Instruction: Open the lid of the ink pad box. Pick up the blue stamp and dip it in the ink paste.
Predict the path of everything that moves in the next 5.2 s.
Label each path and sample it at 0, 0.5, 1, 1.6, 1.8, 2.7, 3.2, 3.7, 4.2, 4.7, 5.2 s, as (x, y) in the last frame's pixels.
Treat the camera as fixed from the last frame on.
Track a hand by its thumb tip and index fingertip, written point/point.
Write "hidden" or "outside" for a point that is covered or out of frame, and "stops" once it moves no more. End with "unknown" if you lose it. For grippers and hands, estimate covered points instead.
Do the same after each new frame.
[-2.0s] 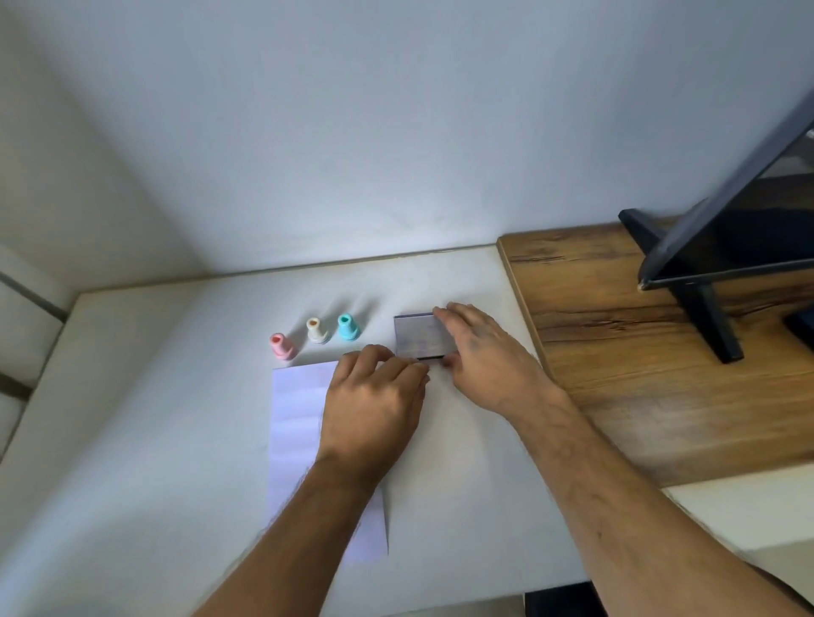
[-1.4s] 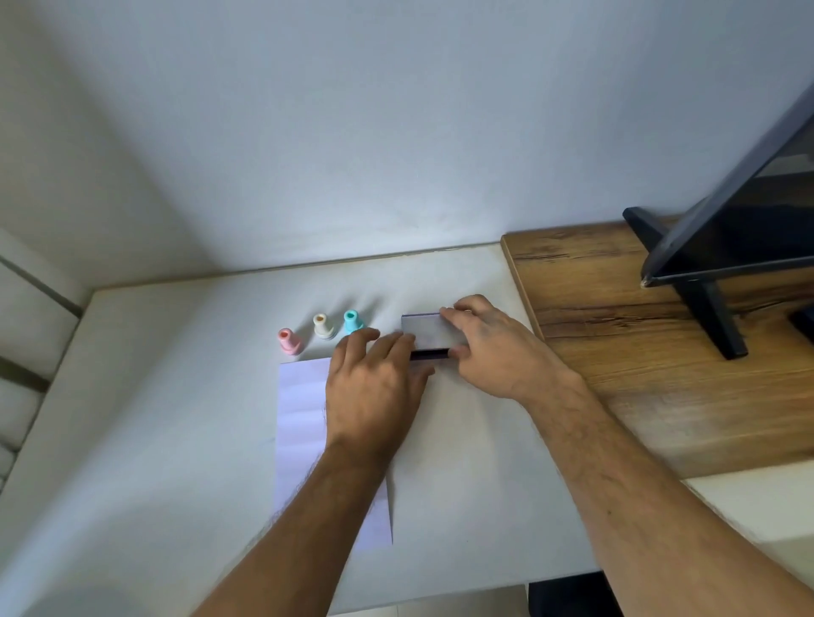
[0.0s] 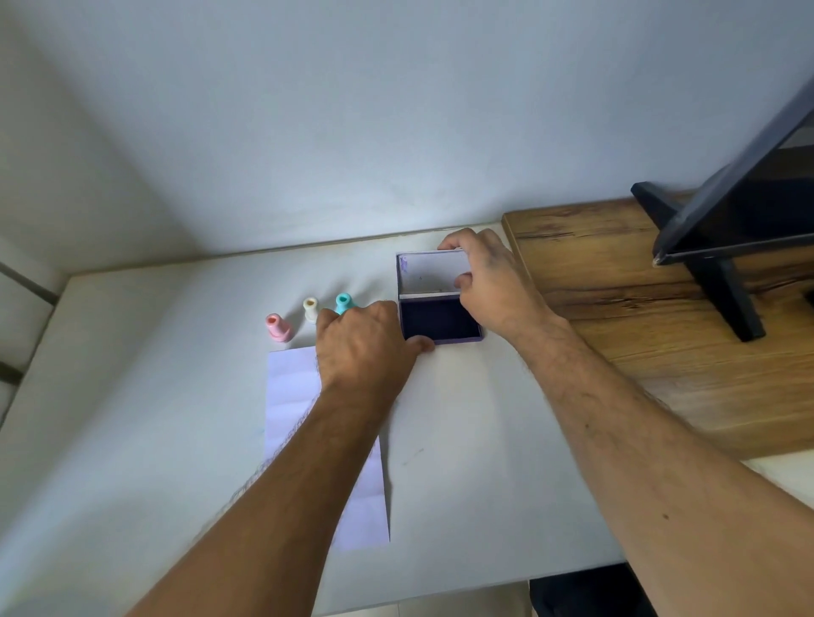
purple ink pad box with hinged lid: (438, 298) (436, 297) (438, 300) (440, 302) (440, 302) (415, 305) stops
blue stamp: (343, 302) (343, 302) (343, 302) (343, 302) (343, 302) (343, 302) (349, 305) (293, 348) (302, 351) (297, 350) (306, 347)
blue stamp cap: (347, 315) (347, 315) (347, 315) (347, 315) (347, 315) (347, 315) (348, 313) (281, 350) (291, 352) (287, 352) (258, 337)
left hand: (429, 327)/(389, 328) (432, 326)/(392, 327) (434, 326)/(392, 329) (442, 333)/(397, 341) (447, 334)/(397, 343) (267, 376)/(265, 344) (273, 364)/(278, 340) (289, 375)/(279, 333) (298, 376)/(289, 323) (293, 373)/(285, 333) (274, 356)/(259, 314)
right hand: (469, 278)/(444, 247) (475, 273)/(460, 236) (476, 276)/(462, 240) (482, 281)/(470, 245) (469, 277)/(471, 245) (355, 309)/(344, 285) (348, 306)/(345, 287) (298, 346)/(293, 333) (307, 342)/(298, 356) (298, 345)/(289, 355) (308, 357)/(300, 337)

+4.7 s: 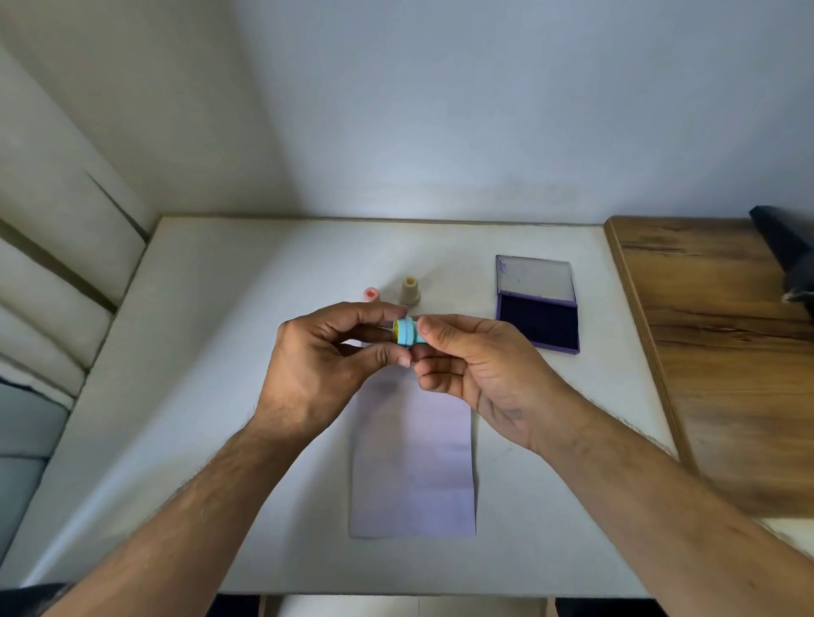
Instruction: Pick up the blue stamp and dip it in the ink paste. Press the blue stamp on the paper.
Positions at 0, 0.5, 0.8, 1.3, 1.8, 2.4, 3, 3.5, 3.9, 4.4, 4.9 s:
blue stamp: (415, 331) (419, 328) (427, 325) (431, 323) (432, 325) (427, 320) (520, 295) (523, 315) stops
blue stamp cap: (401, 331) (375, 311) (339, 309) (335, 336) stops
pale lavender sheet of paper: (413, 435) (413, 435) (413, 435) (413, 435) (413, 435) (413, 435) (413, 435) (421, 428) (428, 430) (432, 436) (434, 442)
left hand: (409, 354)/(403, 311) (391, 333)/(380, 288) (362, 313)/(342, 300) (341, 341)/(335, 321) (338, 349)/(336, 318) (344, 331)/(364, 299) (431, 383)/(415, 334) (438, 382)/(418, 332) (432, 384)/(415, 340) (432, 390)/(415, 342) (406, 355)/(391, 322)
right hand: (417, 326)/(403, 334) (419, 339)/(413, 317) (422, 333)/(421, 318) (428, 329)/(425, 315) (430, 341)/(427, 315) (426, 347)/(423, 311) (518, 296)/(526, 273) (525, 309)/(527, 298) (520, 310)/(528, 295) (523, 311)/(522, 301) (527, 312)/(522, 299)

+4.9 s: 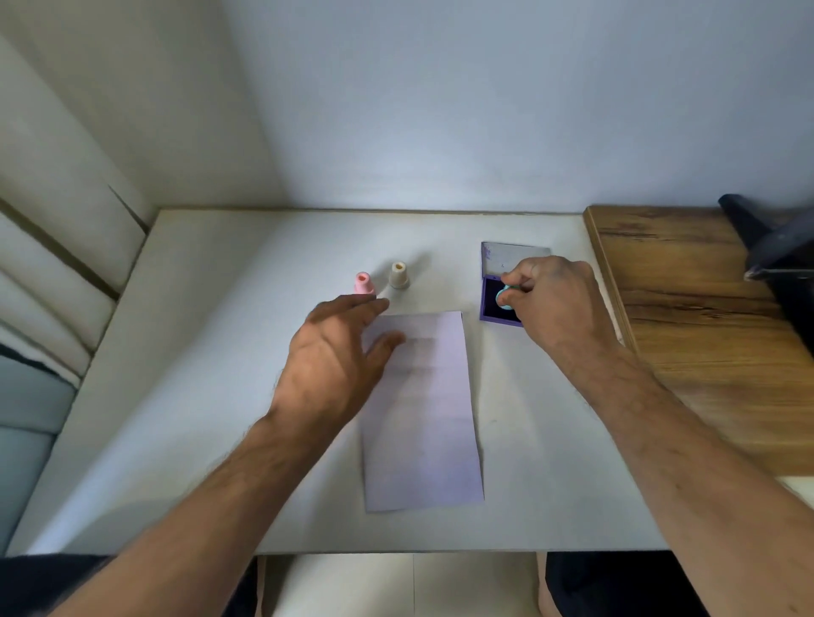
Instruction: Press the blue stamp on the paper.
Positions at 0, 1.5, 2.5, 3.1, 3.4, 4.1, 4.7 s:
blue stamp: (506, 296) (404, 320) (384, 334) (384, 337) (386, 337) (388, 334) (415, 287)
left hand: (397, 333)/(382, 303) (403, 343)/(384, 316) (404, 344)/(388, 326) (399, 360)/(389, 324) (398, 360)/(390, 325) (399, 360)/(388, 321) (359, 337)/(349, 304)
right hand: (511, 294)/(507, 282) (399, 319)/(401, 297) (387, 331)/(384, 315) (388, 332)/(381, 314) (388, 333)/(382, 313) (389, 334)/(380, 313) (421, 286)/(417, 271)

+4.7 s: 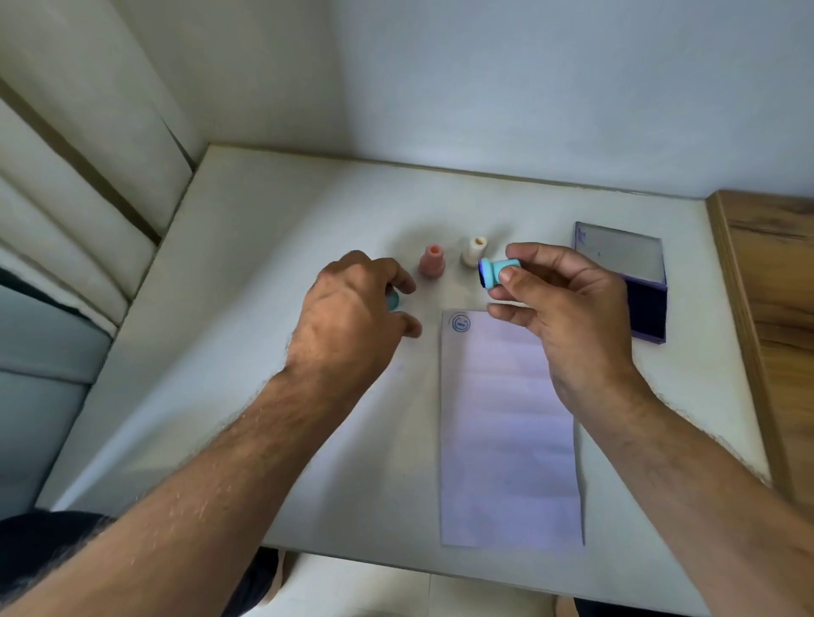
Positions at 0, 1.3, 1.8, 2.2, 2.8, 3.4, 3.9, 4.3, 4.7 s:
blue stamp: (500, 272) (473, 270) (472, 267) (472, 271) (480, 265) (493, 281) (484, 268) (482, 271) (540, 254)
blue stamp cap: (392, 299) hidden (453, 252) (454, 257) (459, 265) (462, 280) (456, 273) (457, 274) (523, 262)
left hand: (419, 321)/(411, 282) (441, 247)/(442, 243) (445, 251)/(441, 265) (447, 256)/(457, 246) (449, 269)/(466, 252) (474, 299)/(477, 259) (467, 293)/(460, 254) (474, 294)/(459, 239) (427, 280)/(451, 237)
right hand: (506, 272)/(507, 253) (476, 293)/(475, 255) (470, 286)/(478, 252) (480, 285)/(481, 268) (496, 269)/(492, 249) (493, 271)/(472, 277) (480, 267)/(474, 252) (484, 263)/(477, 259) (533, 249)/(540, 231)

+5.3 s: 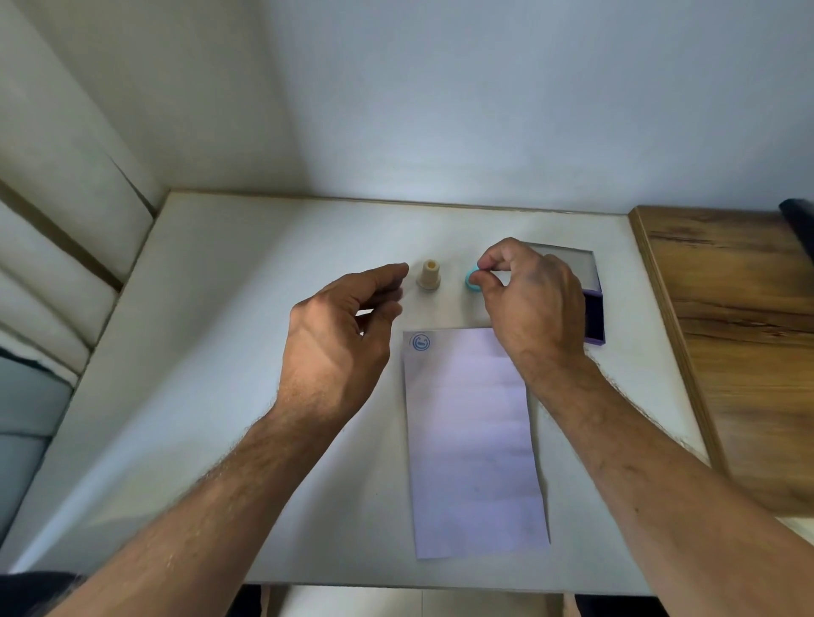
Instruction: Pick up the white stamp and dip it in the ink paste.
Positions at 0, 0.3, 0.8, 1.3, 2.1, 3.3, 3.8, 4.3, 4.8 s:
white stamp: (429, 275) (429, 275) (432, 283) (436, 291) (406, 288) (405, 285) (420, 263) (420, 265) (414, 277)
white stamp cap: (427, 285) (427, 285) hidden hidden (391, 291) (391, 285) (368, 288) (370, 331) (370, 339)
left hand: (384, 304)/(402, 267) (387, 304)/(402, 267) (387, 301)/(400, 268) (393, 303)/(404, 274) (410, 307)/(395, 262) (399, 303)/(389, 262) (381, 304)/(378, 279) (380, 339)/(384, 308) (375, 346)/(381, 304)
right hand: (479, 268)/(484, 262) (472, 266)/(483, 251) (446, 306)/(420, 257) (441, 290)/(431, 275) (408, 270)/(400, 278) (407, 277)/(400, 281) (429, 264)/(421, 257) (425, 267)/(419, 263) (419, 294)/(414, 265)

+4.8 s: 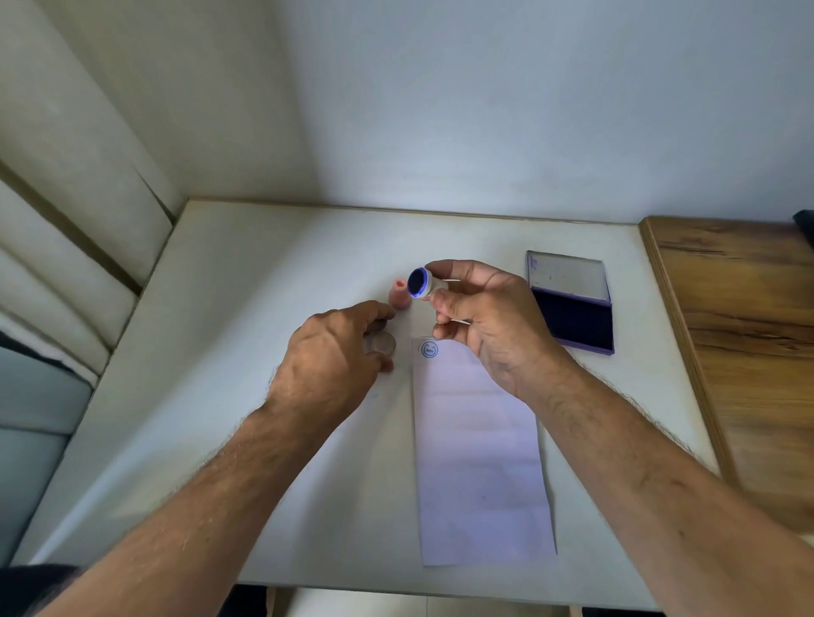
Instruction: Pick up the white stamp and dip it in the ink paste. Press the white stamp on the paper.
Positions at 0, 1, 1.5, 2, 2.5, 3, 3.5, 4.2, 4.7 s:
white stamp: (425, 285) (514, 315) (591, 302) (582, 317) (580, 316) (579, 318) (581, 312) (527, 309) (492, 315)
left hand: (385, 353)/(391, 311) (448, 352)/(485, 320) (566, 329)/(550, 269) (548, 337)/(544, 297) (545, 337)/(540, 296) (544, 333)/(544, 289) (544, 333)/(562, 246) (424, 365)/(444, 286) (418, 368)/(432, 323)
right hand: (429, 301)/(425, 273) (516, 334)/(516, 301) (598, 294)/(602, 277) (593, 311)/(588, 292) (588, 312)/(579, 298) (591, 311)/(578, 296) (590, 306)/(584, 290) (534, 303)/(541, 283) (502, 320)/(485, 322)

